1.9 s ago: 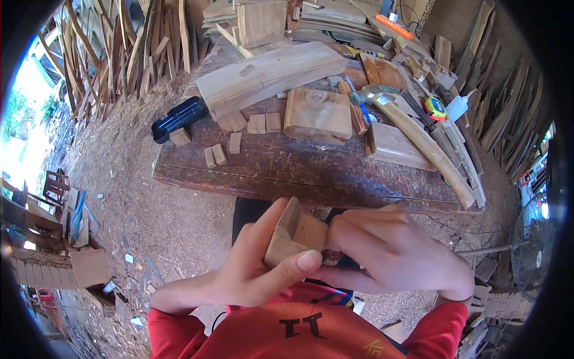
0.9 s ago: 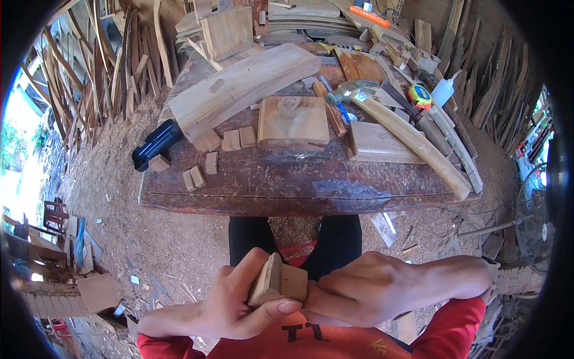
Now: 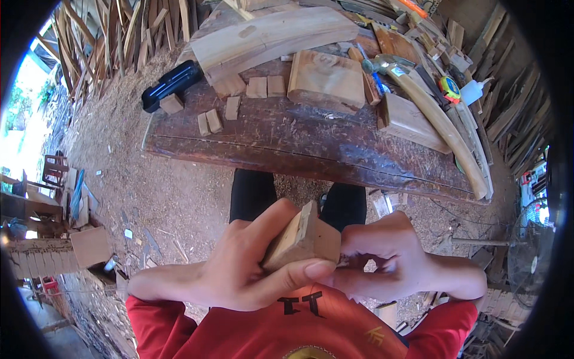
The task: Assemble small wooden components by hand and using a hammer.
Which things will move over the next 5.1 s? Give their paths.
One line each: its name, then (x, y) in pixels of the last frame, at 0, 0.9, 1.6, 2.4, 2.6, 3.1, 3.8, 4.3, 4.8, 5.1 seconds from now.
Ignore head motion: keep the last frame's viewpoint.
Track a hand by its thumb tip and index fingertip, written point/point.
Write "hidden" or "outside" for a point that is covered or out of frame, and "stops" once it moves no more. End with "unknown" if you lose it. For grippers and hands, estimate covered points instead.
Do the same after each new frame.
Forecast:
thick wooden block with tenon: (305, 241) (307, 245) (110, 200) (193, 110) (178, 55) outside outside (277, 1) (271, 14) (270, 15)
small wooden piece with nail: hidden hidden (394, 243) (372, 141) stops
wooden panel assembly with tenons: (265, 4) (265, 4) (265, 4) (265, 4) (265, 4) outside outside (356, 31) (355, 40) (356, 41)
left hand: (325, 282)/(305, 235) (329, 285)/(306, 232) (72, 174)/(122, 157) (147, 63)/(212, 70) (143, 9)/(198, 15) outside outside (343, 12)/(318, 6) (331, 23)/(311, 19) (329, 23)/(310, 18)
right hand: (324, 290)/(337, 272) (333, 267)/(343, 256) (387, 250)/(402, 242) (370, 155)/(373, 121) (378, 116)/(381, 67) outside outside (405, 33)/(414, 29) (402, 64)/(418, 51) (404, 66)/(419, 51)

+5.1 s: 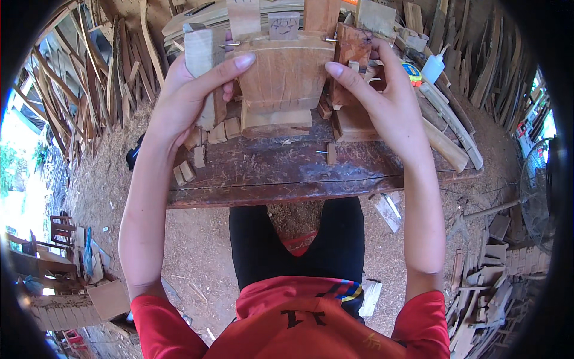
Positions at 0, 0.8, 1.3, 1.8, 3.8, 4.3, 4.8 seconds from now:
wooden panel assembly with tenons: (289, 66) (289, 66) (288, 67) (278, 72) (273, 78) (271, 81) (275, 74)
left hand: (253, 61)/(242, 59) (253, 62)/(242, 60) (255, 62)/(245, 36) (255, 62)/(246, 48) (243, 60)/(220, 29) (239, 61)/(220, 36) (222, 40)/(232, 34)
right hand: (336, 73)/(356, 50) (340, 75)/(356, 49) (343, 71)/(376, 38) (293, 75)/(289, 28) unknown

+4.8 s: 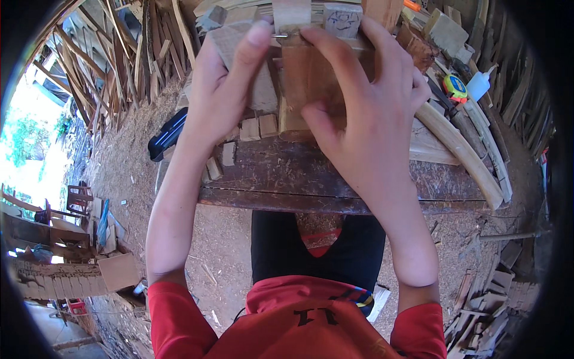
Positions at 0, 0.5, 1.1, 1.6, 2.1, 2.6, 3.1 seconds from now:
thick wooden block with tenon: (242, 63) (223, 71) (171, 100) (139, 145) (157, 154) (222, 117) (121, 159)
wooden panel assembly with tenons: (322, 72) (329, 65) (331, 66) (279, 11) (283, 21) stops
claw hammer with wooden handle: (446, 135) (446, 135) (446, 135) (446, 135) (446, 135) (424, 114) (444, 105)
left hand: (266, 28)/(275, 21) (202, 26)/(232, 21) (121, 70)/(187, 60) (96, 134)/(138, 107) (114, 133)/(165, 115) (197, 104)/(255, 101) (118, 130)/(145, 124)

